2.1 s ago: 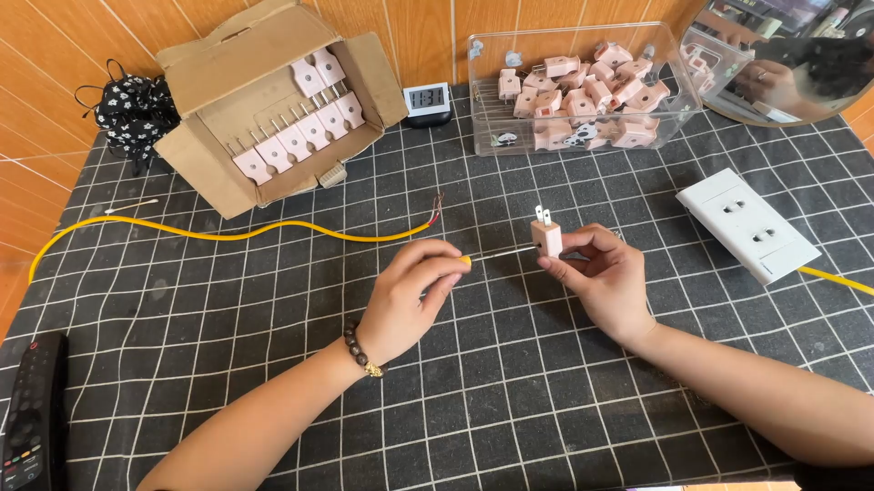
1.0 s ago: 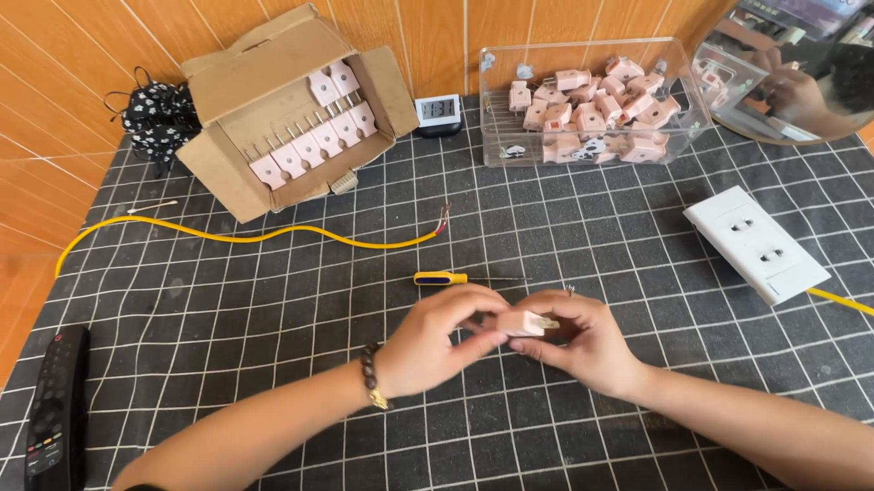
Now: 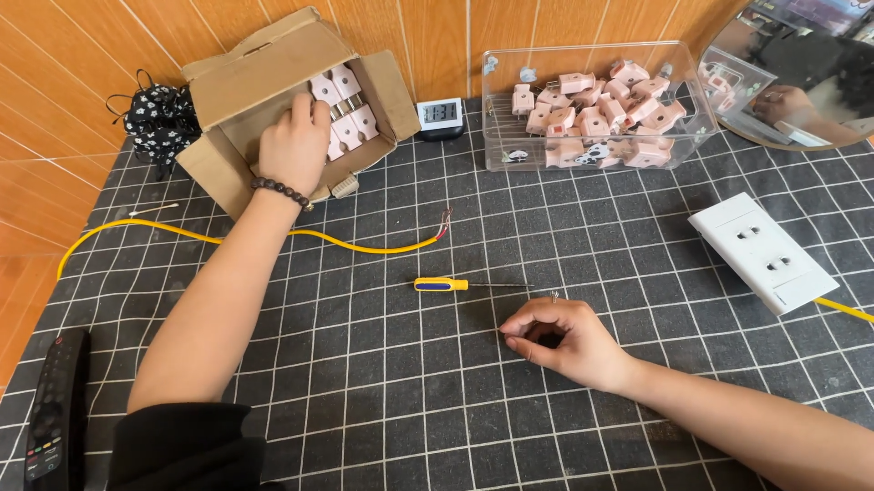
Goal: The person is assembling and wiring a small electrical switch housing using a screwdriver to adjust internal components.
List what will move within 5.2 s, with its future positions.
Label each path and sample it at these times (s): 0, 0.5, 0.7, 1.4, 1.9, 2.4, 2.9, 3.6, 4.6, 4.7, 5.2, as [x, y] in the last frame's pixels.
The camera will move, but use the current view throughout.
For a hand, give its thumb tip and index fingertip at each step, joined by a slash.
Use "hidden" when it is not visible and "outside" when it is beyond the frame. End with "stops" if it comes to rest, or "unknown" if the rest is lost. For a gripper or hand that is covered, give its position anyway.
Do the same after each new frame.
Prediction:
yellow-handled screwdriver: [463, 285] [463, 285] [463, 285] [463, 285] [463, 285] [465, 295] [439, 265] [451, 284] stops
pink two-pin plug: [357, 155] [302, 97] stops
pink two-pin plug: [522, 100] [522, 100] [522, 100] [522, 100] [528, 100] [535, 100] [532, 254] [527, 260] [532, 271] stops
left hand: [309, 113]/[315, 116] [316, 127]/[314, 122] [358, 166]/[362, 168] [479, 335]/[474, 297] [476, 332]/[472, 295] [450, 317]/[469, 296] [428, 271]/[436, 256] [432, 296]/[455, 285] [434, 283]/[449, 273] [431, 279]/[450, 283] [446, 289]/[455, 267]
right hand: [507, 343]/[504, 333] [506, 342]/[501, 334] [506, 344]/[501, 336] [528, 102]/[521, 107] [490, 122]/[517, 104] [508, 129]/[517, 86] [545, 255]/[517, 241] [544, 263]/[513, 246] [527, 289]/[519, 261] [529, 284]/[520, 258] [532, 279]/[523, 253]

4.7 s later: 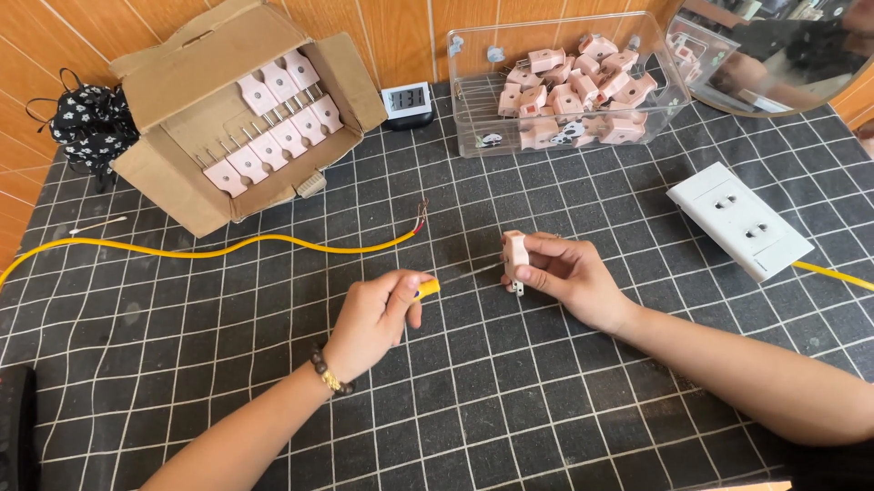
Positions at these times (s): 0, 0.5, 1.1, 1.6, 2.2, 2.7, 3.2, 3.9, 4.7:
left hand: [410, 278]/[430, 280] [427, 287]/[435, 263] [412, 279]/[425, 264] [417, 278]/[431, 269] [417, 272]/[430, 263] [407, 271]/[419, 273] [429, 290]/[435, 262] [431, 290]/[434, 268] [421, 291]/[441, 283]
right hand: [513, 274]/[502, 248] [516, 268]/[504, 241] [511, 276]/[500, 242] [513, 268]/[503, 239] [510, 274]/[500, 240] [507, 275]/[499, 241] [509, 264]/[500, 235] [520, 253]/[511, 235] [532, 249]/[503, 228]

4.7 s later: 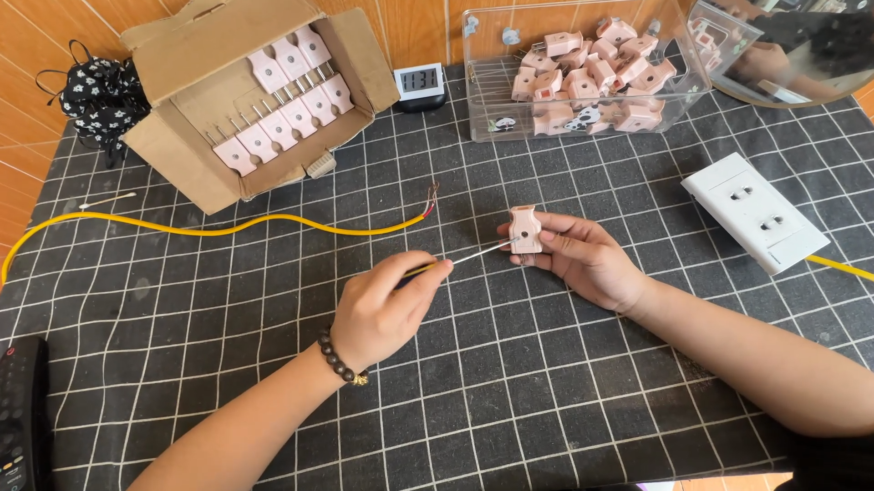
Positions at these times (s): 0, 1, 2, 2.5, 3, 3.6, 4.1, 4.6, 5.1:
left hand: [429, 274]/[450, 266] [425, 261]/[439, 249] [433, 271]/[445, 247] [428, 263]/[443, 245] [439, 276]/[450, 256] [439, 281]/[454, 265] [429, 279]/[448, 265] [431, 290]/[460, 280] [429, 278]/[444, 260]
right hand: [541, 235]/[513, 214] [518, 258]/[508, 221] [519, 252]/[514, 217] [518, 258]/[516, 221] [528, 239]/[526, 221] [526, 241]/[524, 218] [539, 242]/[511, 219] [531, 251]/[512, 221] [522, 259]/[515, 221]

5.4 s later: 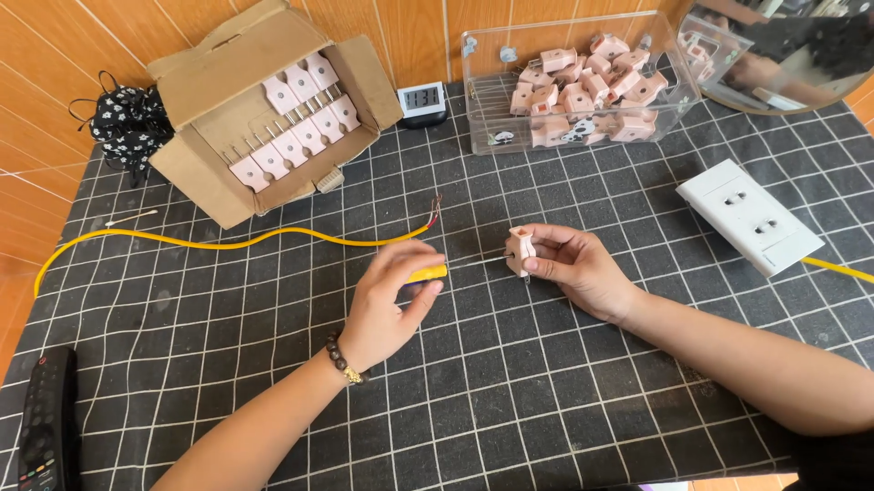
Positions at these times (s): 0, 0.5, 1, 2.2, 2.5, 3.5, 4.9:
pink two-pin plug: [520, 251] [521, 250] [520, 250] [527, 241] [532, 236] [571, 209] [571, 207]
pink plug cover half: hidden hidden hidden [513, 241] [517, 234] [593, 175] hidden
left hand: [437, 278]/[444, 256] [435, 277]/[446, 264] [429, 266]/[441, 259] [423, 257]/[433, 258] [432, 268]/[441, 267] stops
right hand: [522, 265]/[514, 230] [522, 262]/[515, 229] [519, 260]/[513, 227] [519, 250]/[525, 220] [527, 241]/[522, 216] [587, 194]/[589, 155] [579, 226]/[570, 180]

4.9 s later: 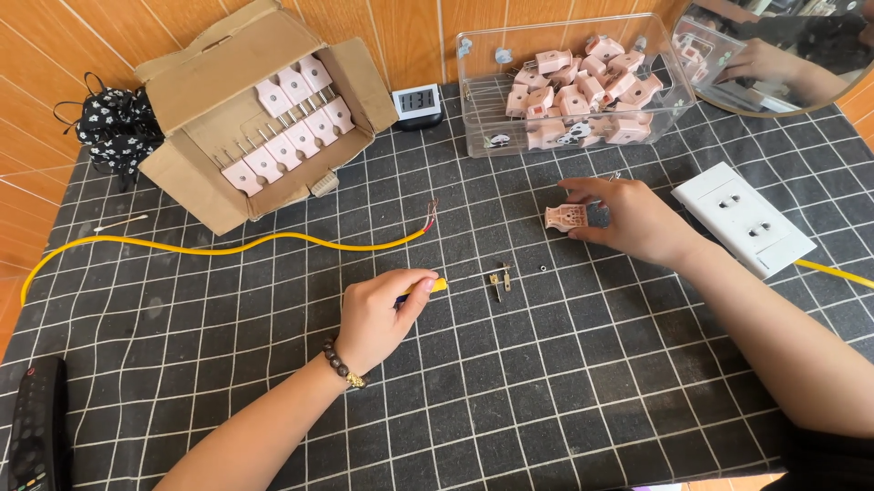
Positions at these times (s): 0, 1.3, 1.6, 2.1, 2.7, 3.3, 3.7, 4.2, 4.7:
metal plug prong: [507, 277] hidden hidden [518, 254] [526, 251] [526, 255] stops
right hand: [574, 235]/[565, 189] [517, 292]/[508, 287] [520, 290]/[506, 283] [522, 262]/[515, 258] [527, 252]/[519, 247] [526, 256]/[522, 253] stops

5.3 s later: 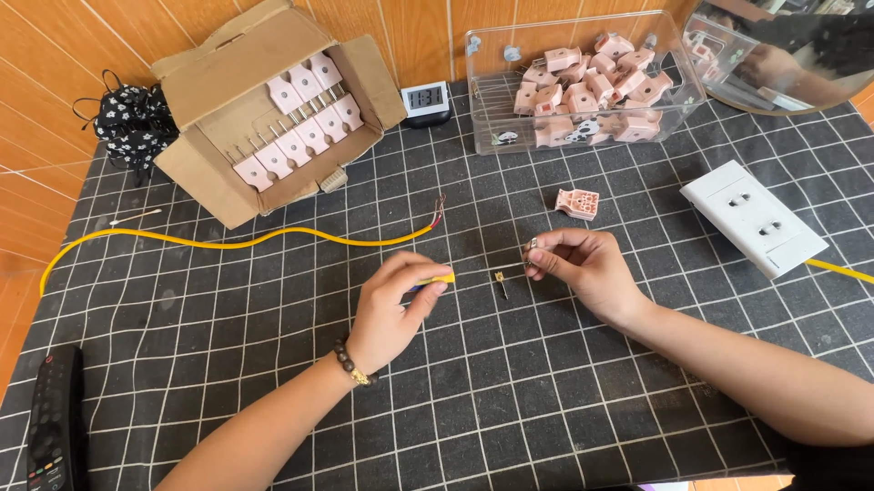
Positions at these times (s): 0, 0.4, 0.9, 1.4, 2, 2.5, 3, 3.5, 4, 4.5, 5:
metal plug prong: [529, 254] [529, 253] [522, 252] [502, 248] stops
metal plug prong: [500, 282] [500, 282] [500, 282] [500, 282] [515, 273] [526, 253] [524, 253] [526, 254] [525, 257] [524, 261] [528, 252]
left hand: [441, 280]/[450, 266] [444, 280]/[454, 266] [421, 265]/[431, 257] [423, 267]/[435, 259] [438, 276]/[446, 268] [435, 277]/[441, 262] [437, 279]/[445, 267] [436, 280]/[447, 277] [435, 287]/[451, 291] [440, 298]/[449, 284] [444, 286]/[452, 268]
right hand: [528, 253]/[525, 251] [529, 252]/[527, 249] [522, 260]/[522, 248] [524, 253]/[522, 232] [517, 274]/[508, 267] [527, 253]/[521, 250] [525, 254]/[521, 252] [526, 253]/[519, 252] [527, 256]/[519, 255] [524, 262]/[520, 261] [526, 252]/[522, 251]

